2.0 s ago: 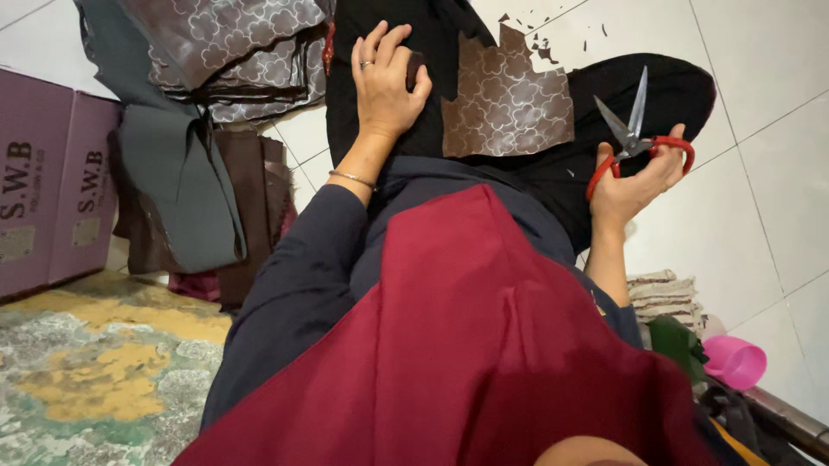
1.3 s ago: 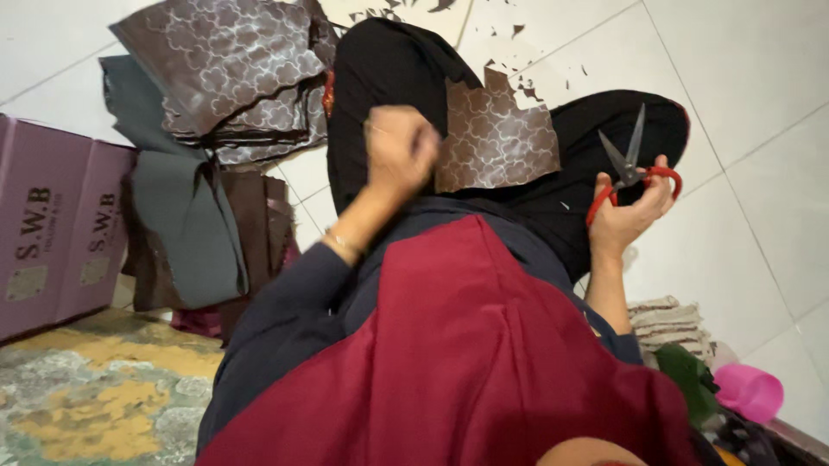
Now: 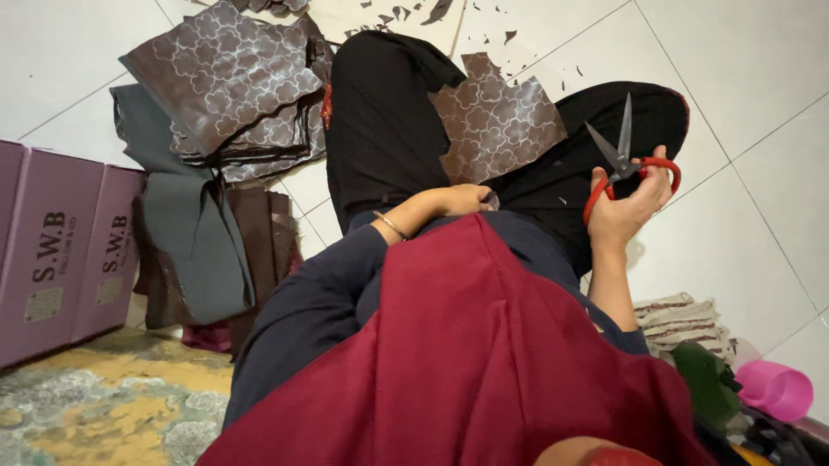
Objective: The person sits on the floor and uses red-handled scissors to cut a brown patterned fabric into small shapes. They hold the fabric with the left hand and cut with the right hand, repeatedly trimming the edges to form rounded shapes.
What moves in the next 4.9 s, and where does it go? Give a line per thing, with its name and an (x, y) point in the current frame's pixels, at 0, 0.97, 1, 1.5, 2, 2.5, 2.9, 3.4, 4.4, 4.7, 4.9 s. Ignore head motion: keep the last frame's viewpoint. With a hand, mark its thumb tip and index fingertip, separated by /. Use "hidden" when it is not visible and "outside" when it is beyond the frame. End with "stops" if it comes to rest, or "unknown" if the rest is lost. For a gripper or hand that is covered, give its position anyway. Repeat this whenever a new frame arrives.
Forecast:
red-handled scissors: (624, 168) (574, 184) (579, 183) (579, 185) (594, 209) (583, 197) (571, 195) (565, 190) (565, 182) (575, 178) (570, 173)
small brown flower-shaped fabric piece: (490, 199) (515, 156) (517, 158) (508, 163) (536, 91) (535, 95) (527, 93) (522, 84) (499, 76) (487, 79) (484, 77)
left hand: (512, 213)/(508, 202) (524, 166)/(521, 159) (526, 169)/(524, 160) (517, 169)/(522, 158) (536, 110)/(542, 91) (531, 110)/(537, 83) (531, 108)/(531, 104) (522, 104)/(524, 79) (502, 87)/(507, 89) (487, 85)/(494, 77) (493, 82)/(495, 71)
right hand: (593, 153)/(651, 138) (545, 204)/(549, 197) (550, 201)/(552, 196) (553, 208)/(554, 193) (569, 236)/(570, 211) (567, 232)/(567, 214) (553, 226)/(555, 214) (546, 221)/(553, 215) (550, 218)/(552, 208) (569, 207)/(560, 192) (553, 208)/(559, 192)

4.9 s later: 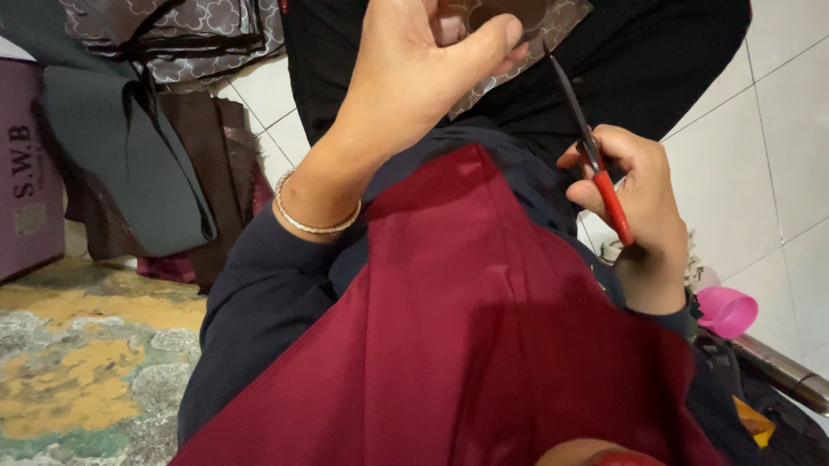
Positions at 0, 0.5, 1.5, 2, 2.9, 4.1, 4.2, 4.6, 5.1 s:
red-handled scissors: (591, 149) (589, 139) (631, 143) (637, 139) (635, 137) (641, 128) (642, 128) (644, 124) (648, 124)
small brown flower-shaped fabric piece: (499, 10) (501, 21) (507, 46) (519, 44) (526, 45) (540, 34) stops
left hand: (512, 22)/(517, 1) (498, 11)/(498, 11) (487, 68)/(533, 24) (498, 66)/(544, 25) (492, 67)/(548, 35) (507, 55)/(559, 28) (511, 55)/(559, 25) (508, 49)/(557, 24) (504, 51)/(558, 30)
right hand: (564, 199)/(571, 165) (563, 188)/(568, 158) (628, 203)/(617, 173) (638, 209)/(616, 175) (637, 205)/(617, 170) (663, 187)/(628, 172) (663, 187)/(627, 170) (652, 189)/(628, 162) (639, 186)/(639, 157)

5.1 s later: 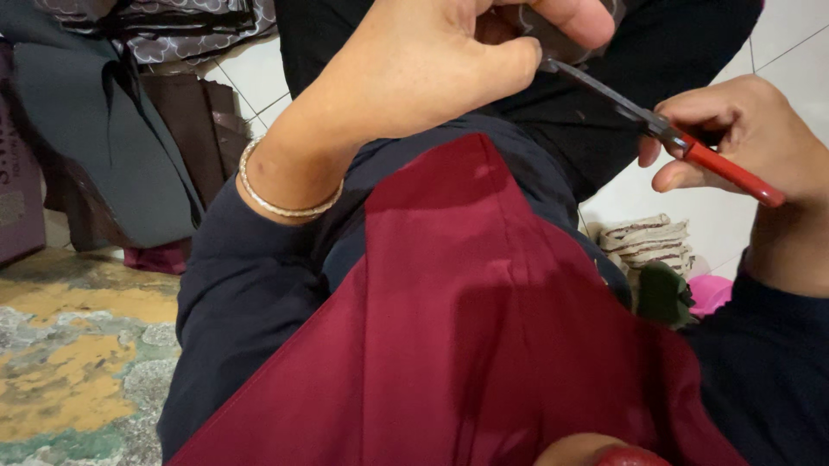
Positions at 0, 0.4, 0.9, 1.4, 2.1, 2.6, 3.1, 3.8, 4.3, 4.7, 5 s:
red-handled scissors: (662, 129) (646, 128) (736, 82) (651, 99) (615, 143) (612, 142) (615, 145) (612, 138) (607, 127) stops
small brown flower-shaped fabric piece: (560, 34) (564, 14) (586, 36) (591, 57) (584, 91) (584, 93) (580, 96) (577, 86) stops
left hand: (517, 57)/(580, 37) (533, 15)/(522, 32) (580, 73)/(569, 33) (590, 76)/(588, 79) (597, 101)/(581, 111) (598, 104)/(572, 118) (593, 106)/(569, 119) (596, 95)/(567, 109) (596, 89)/(576, 104) stops
right hand: (649, 196)/(650, 163) (657, 193)/(656, 152) (628, 105)/(666, 75) (618, 163)/(606, 77) (630, 216)/(571, 143) (631, 219)/(575, 130) (639, 208)/(584, 127) (636, 198)/(577, 127) (630, 187)/(574, 130) (621, 196)/(554, 145) (617, 187)/(553, 144)

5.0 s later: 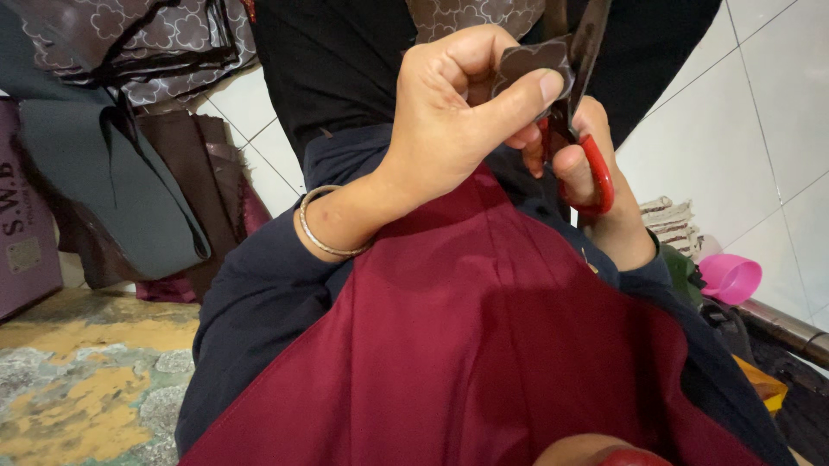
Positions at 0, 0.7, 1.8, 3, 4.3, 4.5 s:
red-handled scissors: (562, 114) (581, 120) (601, 90) (624, 18) (546, 127) (548, 129)
small brown flower-shaped fabric piece: (532, 73) (523, 83) (516, 60) (517, 46) (515, 98) (515, 99)
left hand: (548, 80)/(531, 93) (540, 92)/(517, 104) (519, 70)/(491, 77) (500, 29)/(508, 29) (521, 91)/(516, 90) (518, 92)/(513, 93)
right hand: (579, 168)/(522, 135) (604, 173)/(568, 148) (615, 145)/(596, 134) (544, 57)/(562, 50) (563, 186)/(528, 165) (573, 186)/(544, 175)

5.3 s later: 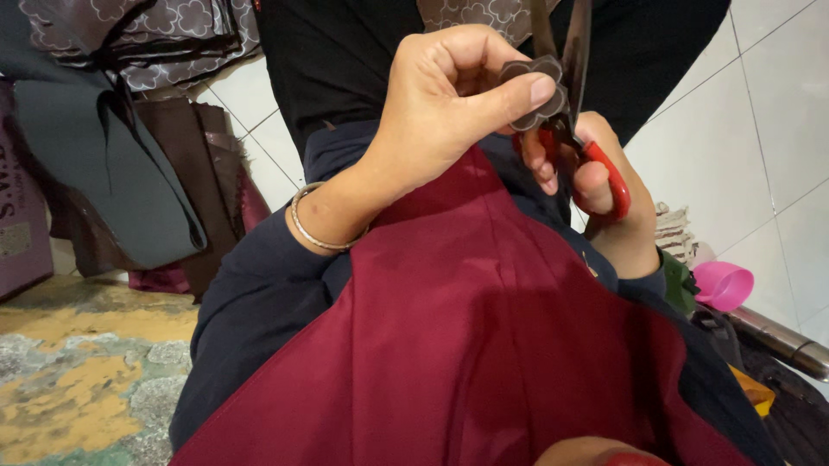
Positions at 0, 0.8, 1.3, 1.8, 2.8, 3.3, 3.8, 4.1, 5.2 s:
red-handled scissors: (567, 126) (569, 130) (569, 133) (580, 98) (569, 24) (645, 85) (627, 68) (634, 62) (758, 17)
small brown flower-shaped fabric piece: (534, 92) (528, 97) (528, 96) (527, 78) (509, 43) hidden hidden hidden hidden
brown flower-patterned fabric sheet: (482, 14) (482, 14) (482, 14) (482, 14) (482, 14) (482, 14) (482, 14) (482, 14) outside
left hand: (535, 83)/(532, 89) (537, 87)/(533, 89) (537, 86)/(527, 88) (529, 68)/(520, 71) (499, 30)/(502, 25) unknown
right hand: (608, 179)/(543, 159) (604, 182)/(543, 164) (614, 187)/(550, 150) (610, 154)/(547, 138) (525, 32)/(523, 34) (631, 83)/(604, 103) (609, 64)/(584, 80) (613, 55)/(587, 69) (637, 50)/(664, 39)

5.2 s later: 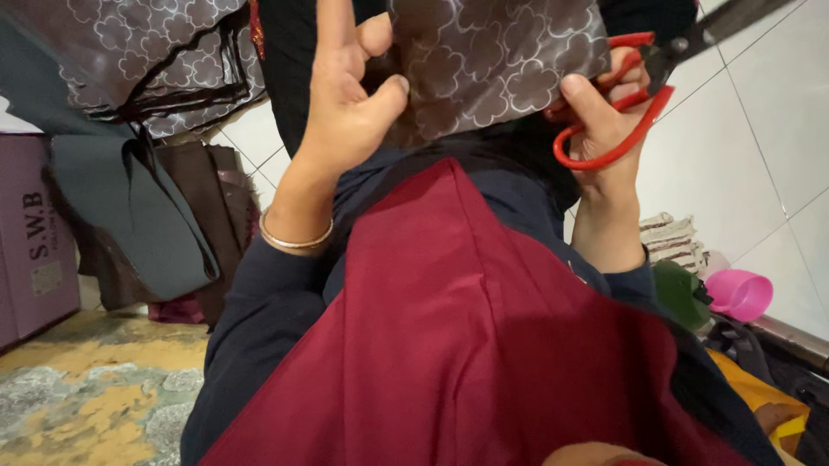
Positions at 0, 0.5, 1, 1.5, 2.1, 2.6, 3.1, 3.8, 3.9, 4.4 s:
red-handled scissors: (671, 52) (597, 103) (635, 82) (584, 89) (553, 120) (557, 127) (562, 129) stops
brown flower-patterned fabric sheet: (495, 54) (441, 53) (429, 47) (410, 50) (399, 63) (394, 69) (390, 71) (388, 74) (388, 75) (396, 79)
left hand: (400, 85)/outside (471, 138)/(479, 89) (423, 109)/(428, 81) (407, 100)/(410, 79) (409, 114)/(412, 90) (406, 121)/(410, 100) (403, 121)/(406, 104) (401, 124)/(406, 109) (400, 125)/(405, 109) (401, 126)/(403, 117)
right hand: (573, 85)/(596, 74) (502, 117)/(540, 115) (534, 109)/(566, 99) (563, 137)/(549, 106) (529, 162)/(530, 150) (538, 174)/(534, 157) (546, 173)/(551, 163) (548, 176)/(558, 168) (549, 177)/(559, 169) (554, 170)/(550, 168)

